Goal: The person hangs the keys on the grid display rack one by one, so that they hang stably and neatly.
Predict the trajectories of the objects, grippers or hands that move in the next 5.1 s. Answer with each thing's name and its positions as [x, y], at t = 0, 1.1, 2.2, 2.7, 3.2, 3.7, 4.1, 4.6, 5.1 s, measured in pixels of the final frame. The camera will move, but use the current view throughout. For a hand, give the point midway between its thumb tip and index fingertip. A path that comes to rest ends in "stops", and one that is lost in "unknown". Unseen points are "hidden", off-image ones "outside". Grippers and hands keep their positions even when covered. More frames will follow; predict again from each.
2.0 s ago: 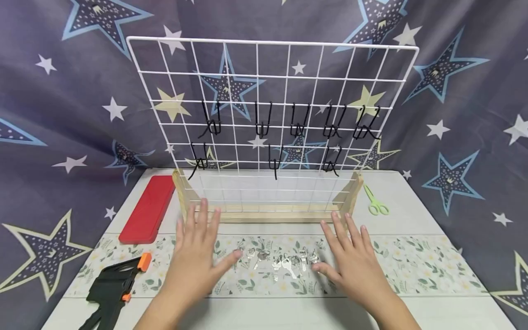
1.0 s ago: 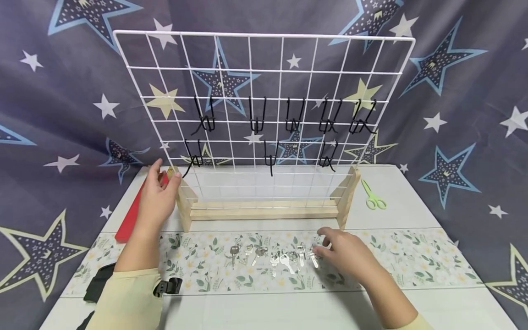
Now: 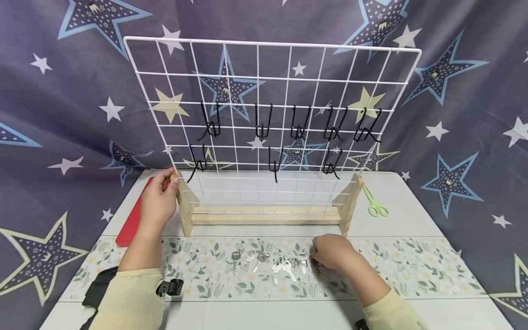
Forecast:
silver key with ring: [314, 263] [325, 226] [341, 191] [336, 187] [334, 187] [331, 182] [328, 179] stops
right hand: [309, 253] [319, 222] [338, 183] [334, 179] [333, 180] [330, 177] [329, 173] [329, 172] [329, 178]

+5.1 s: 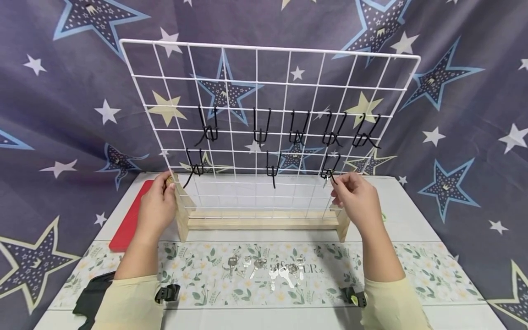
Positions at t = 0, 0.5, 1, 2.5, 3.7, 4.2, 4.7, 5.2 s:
silver key with ring: [301, 270] [301, 270] [301, 270] [303, 267] [288, 225] [285, 210] [277, 204] [274, 198]
right hand: [328, 182] [307, 223] [299, 254] [301, 254] [286, 217] [285, 201] [277, 193] [273, 188]

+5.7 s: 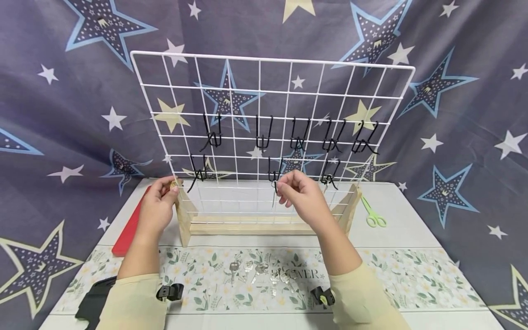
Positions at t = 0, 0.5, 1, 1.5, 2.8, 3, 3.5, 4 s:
right hand: [274, 185] [272, 179] [273, 176] [273, 177] [283, 242] [283, 250] [282, 267] [285, 277]

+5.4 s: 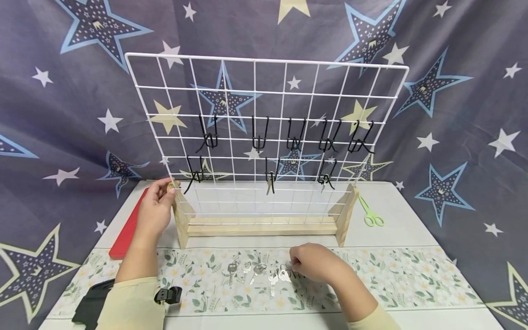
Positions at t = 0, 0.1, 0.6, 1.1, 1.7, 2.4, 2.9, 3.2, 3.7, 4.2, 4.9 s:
silver key with ring: [293, 270] [293, 270] [284, 261] [277, 254] [258, 248] [234, 234] [219, 225] [207, 219] [194, 212] [191, 205] [195, 196]
right hand: [289, 266] [289, 264] [280, 253] [272, 243] [253, 235] [230, 224] [214, 214] [204, 209] [191, 200] [186, 193] [191, 187]

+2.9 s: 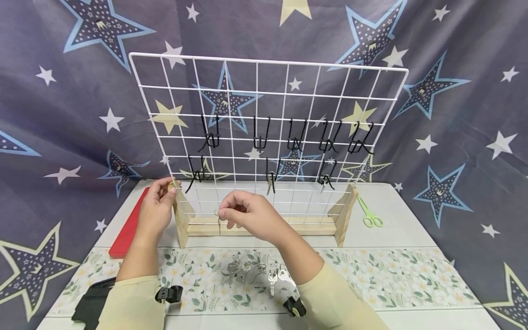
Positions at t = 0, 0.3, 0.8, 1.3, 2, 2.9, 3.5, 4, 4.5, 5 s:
silver key with ring: [219, 224] [208, 218] [195, 211] [192, 204] [196, 195] [199, 189] stops
right hand: [215, 213] [205, 208] [192, 199] [187, 192] [192, 186] [196, 178] [203, 180] [226, 199] [257, 228] [271, 247]

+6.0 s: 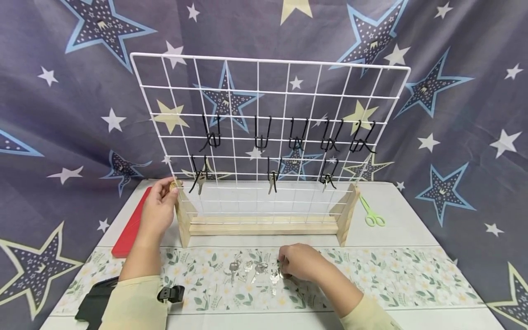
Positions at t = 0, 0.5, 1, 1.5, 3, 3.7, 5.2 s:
silver key with ring: [285, 273] [287, 273] [290, 268] [298, 259] [333, 217] [353, 196] [369, 166]
right hand: [275, 265] [278, 266] [284, 263] [293, 252] [335, 211] [357, 192] [373, 158]

